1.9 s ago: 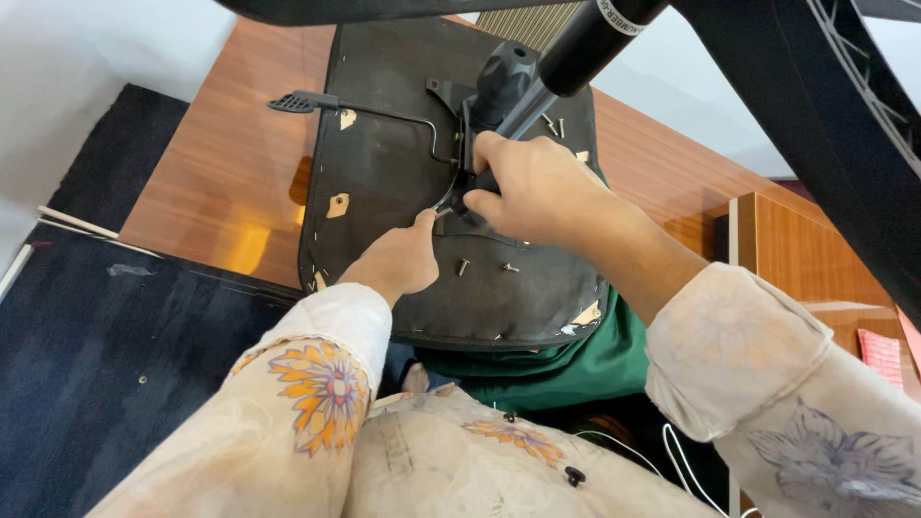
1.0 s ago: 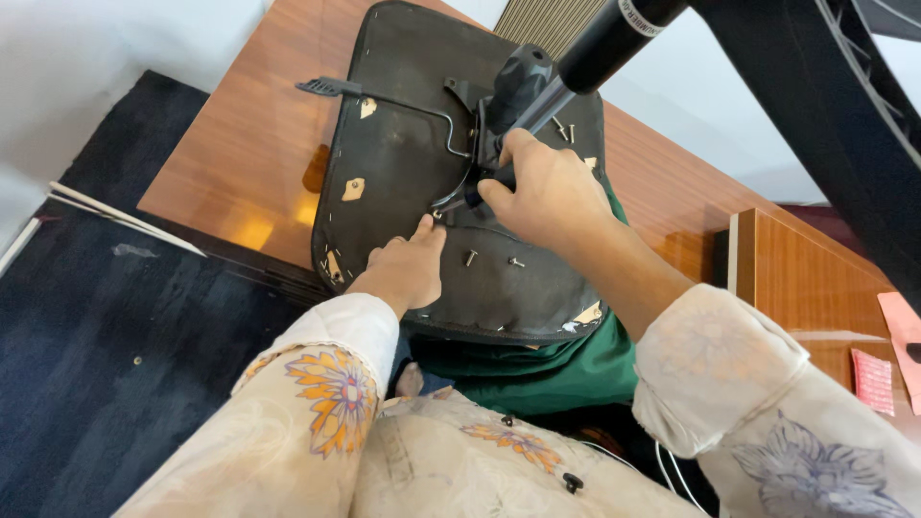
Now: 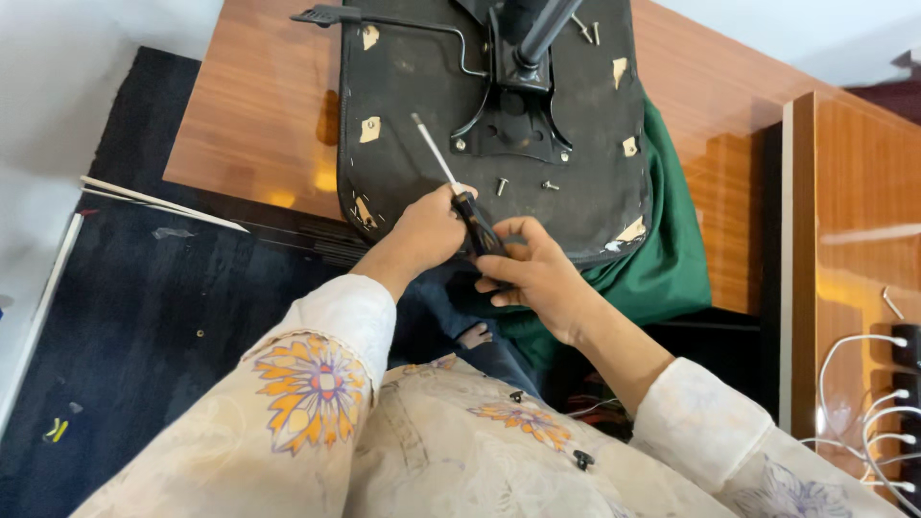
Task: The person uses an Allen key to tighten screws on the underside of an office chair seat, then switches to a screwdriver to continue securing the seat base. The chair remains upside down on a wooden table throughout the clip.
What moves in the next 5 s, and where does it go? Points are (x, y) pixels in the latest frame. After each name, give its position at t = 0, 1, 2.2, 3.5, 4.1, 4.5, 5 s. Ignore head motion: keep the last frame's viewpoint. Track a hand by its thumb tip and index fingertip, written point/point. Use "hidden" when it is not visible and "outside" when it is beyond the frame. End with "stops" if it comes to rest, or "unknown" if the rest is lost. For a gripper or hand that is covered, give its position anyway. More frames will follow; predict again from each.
black-handled screwdriver: (465, 206) (366, 211) (358, 218) (326, 208) (312, 206) (298, 207) (301, 216)
black office chair: (492, 101) (492, 101) (492, 101) (479, 113) (474, 112) (461, 109) (459, 105)
silver screw: (501, 186) (501, 186) (579, 204) hidden hidden hidden hidden
left hand: (459, 211)/(470, 189) (387, 245)/(384, 213) (374, 232)/(362, 223) (356, 214)/(318, 216) (348, 215)/(321, 215) (335, 215)/(310, 216) (341, 222)/(319, 224)
right hand: (482, 260)/(488, 235) (464, 206)/(434, 164) (591, 180)/(587, 173) (616, 246)/(621, 241) (586, 239)/(580, 266) (577, 235)/(574, 260) (579, 225)/(578, 249)

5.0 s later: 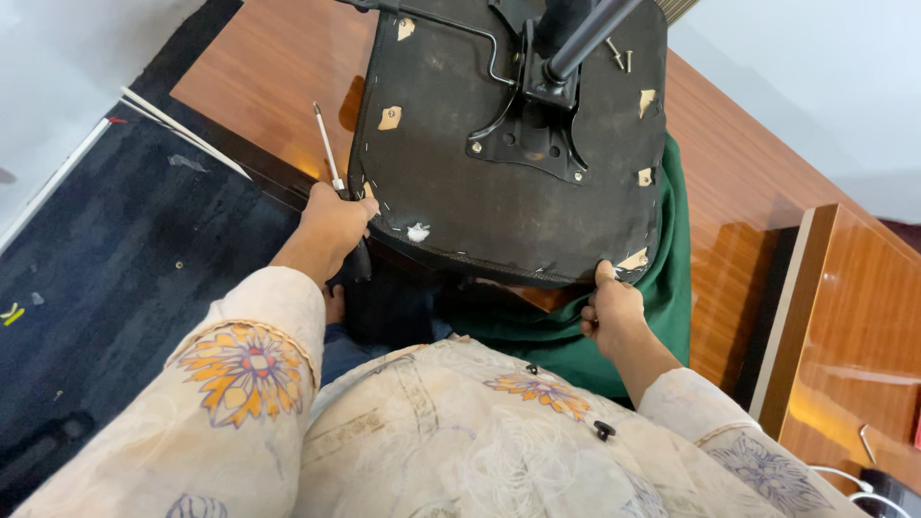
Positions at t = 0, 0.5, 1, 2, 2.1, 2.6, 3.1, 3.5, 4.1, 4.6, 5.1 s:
black-handled screwdriver: (340, 189) (361, 198) (366, 189) (370, 192) (372, 194) (382, 190) (415, 57) (435, 25) (443, 53) (435, 99) (469, 151)
black office chair: (515, 118) (521, 107) (525, 103) (512, 83) (512, 80) (509, 64) (526, 41) (548, 38) (538, 46) (506, 47) (492, 66)
left hand: (376, 203)/(354, 201) (394, 212)/(366, 208) (404, 214)/(369, 193) (406, 216)/(383, 209) (408, 217)/(383, 212) (415, 210)/(397, 211) (416, 79)/(409, 49) (426, 44)/(426, 24) (423, 58)/(426, 50) (412, 108)/(413, 99) (444, 159)/(446, 149)
right hand: (602, 261)/(595, 283) (619, 247)/(612, 266) (603, 255)/(603, 265) (565, 231)/(563, 245) (567, 227)/(568, 240) (577, 205)/(582, 225) (537, 202)/(573, 211) (484, 214)/(534, 173) (504, 220)/(531, 186) (522, 234)/(544, 193) (580, 242)/(592, 208)

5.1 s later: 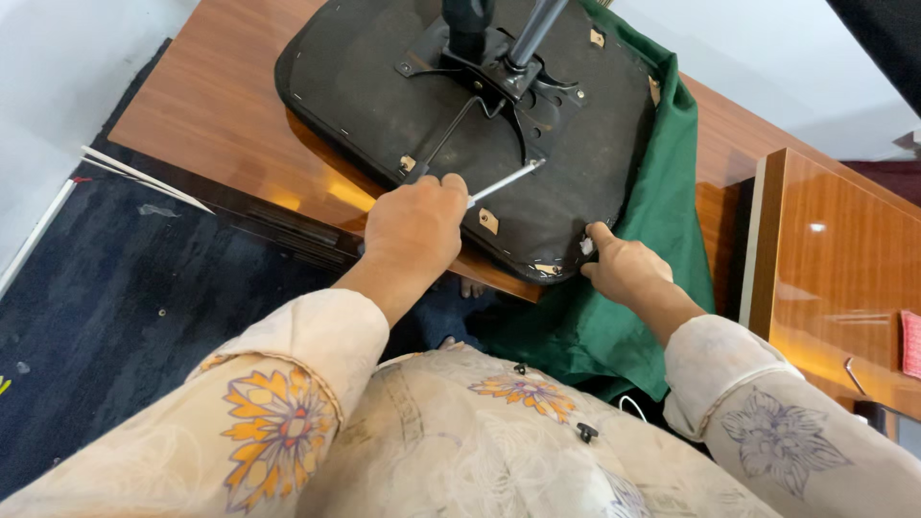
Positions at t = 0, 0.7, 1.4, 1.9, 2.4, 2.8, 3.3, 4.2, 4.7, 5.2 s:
black-handled screwdriver: (469, 201) (455, 168) (474, 200) (464, 192) (459, 185) (462, 185) (459, 182) (460, 189) stops
black office chair: (482, 108) (491, 102) (455, 104) stops
left hand: (445, 213)/(445, 202) (472, 197)/(434, 169) (503, 231)/(448, 205) (493, 224)/(439, 194) (490, 220)/(440, 194) (492, 221)/(444, 193) (491, 220)/(441, 194) (492, 223)/(441, 197) stops
right hand: (587, 270)/(594, 233) (547, 283)/(603, 236) (577, 275)/(609, 213) (582, 226)/(579, 202) (619, 236)/(613, 237) (607, 235)/(605, 239) (599, 238)/(599, 238) (603, 225)/(622, 246) (599, 221)/(608, 208) (547, 227)/(548, 214)

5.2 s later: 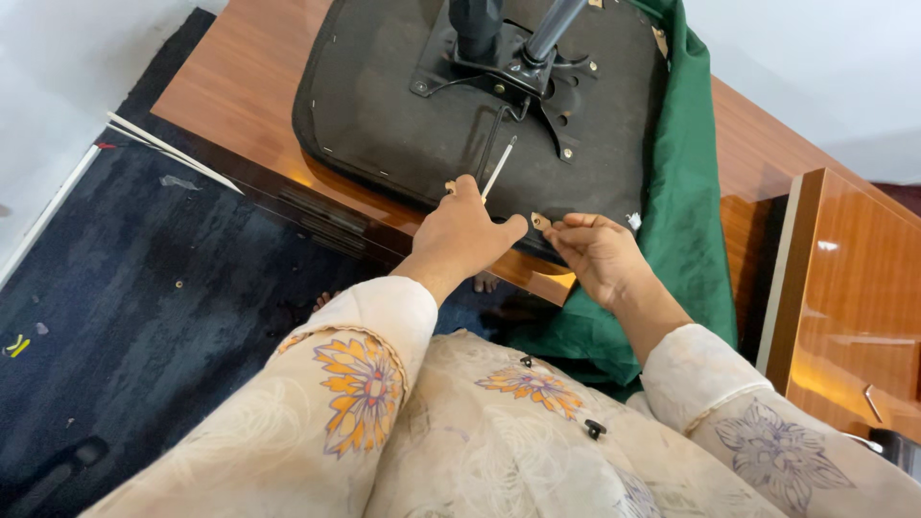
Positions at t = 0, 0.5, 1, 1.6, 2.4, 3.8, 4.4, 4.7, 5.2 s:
black-handled screwdriver: (488, 187) (490, 190) (487, 190) (491, 194) (493, 192) (573, 233) (620, 203) (616, 201) (604, 184)
left hand: (519, 225)/(470, 193) (523, 225)/(471, 195) (520, 227)/(472, 201) (522, 228)/(471, 198) (525, 226)/(472, 198) (562, 200)/(570, 201) (510, 247)/(525, 207) (508, 245)/(526, 209) (518, 243)/(530, 223)
right hand: (566, 229)/(568, 216) (539, 225)/(544, 215) (495, 240)/(491, 191) (556, 218)/(557, 206) (540, 226)/(544, 217) (552, 248)/(578, 198) (646, 208)/(671, 184) (637, 205)/(662, 181) (604, 179)/(630, 147)

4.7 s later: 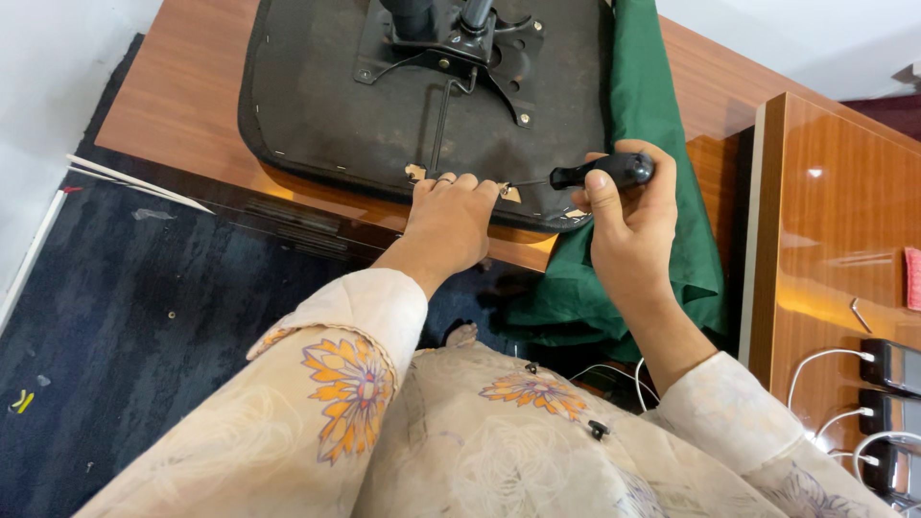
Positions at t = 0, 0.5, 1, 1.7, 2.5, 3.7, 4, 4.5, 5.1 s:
black-handled screwdriver: (576, 176) (558, 159) (559, 153) (554, 154) (550, 155) (558, 157) (562, 170) (567, 164) (558, 151)
left hand: (475, 232)/(490, 193) (485, 230)/(496, 207) (548, 189)/(547, 157) (520, 208)/(525, 178) (509, 208)/(514, 181) (505, 222)/(508, 208) (553, 203)/(542, 173) (564, 189)/(565, 160) (375, 250)/(378, 228)
right hand: (596, 177)/(619, 149) (557, 154)/(580, 117) (570, 157)/(584, 119) (572, 160)/(559, 119) (558, 140)/(562, 119) (557, 128)/(585, 105) (562, 149)/(596, 134) (560, 137)/(585, 115) (570, 162)/(569, 111)

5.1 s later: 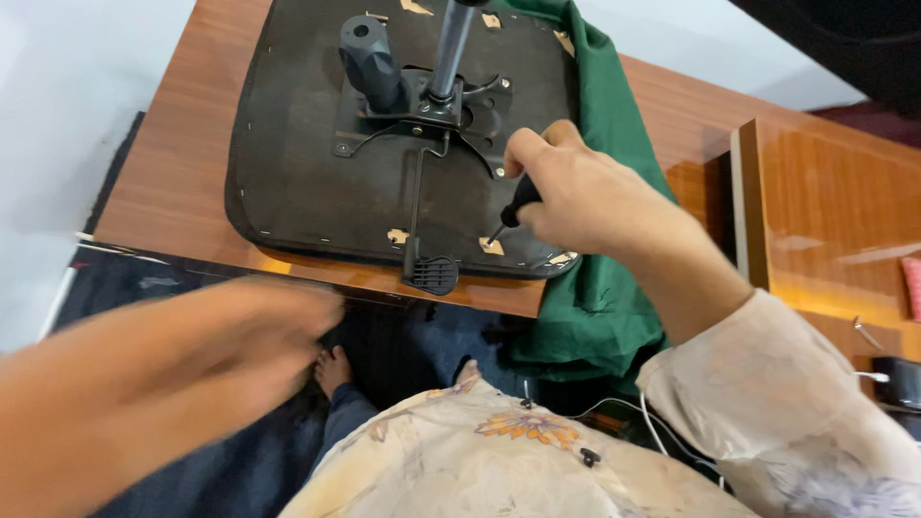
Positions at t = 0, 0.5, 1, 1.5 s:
left hand: (350, 316)/(353, 292) (333, 325)/(332, 312) (329, 333)/(326, 321) (328, 329)/(326, 317)
right hand: (528, 219)/(523, 171) (515, 192)/(533, 169) (526, 184)/(546, 163) (528, 184)/(544, 161)

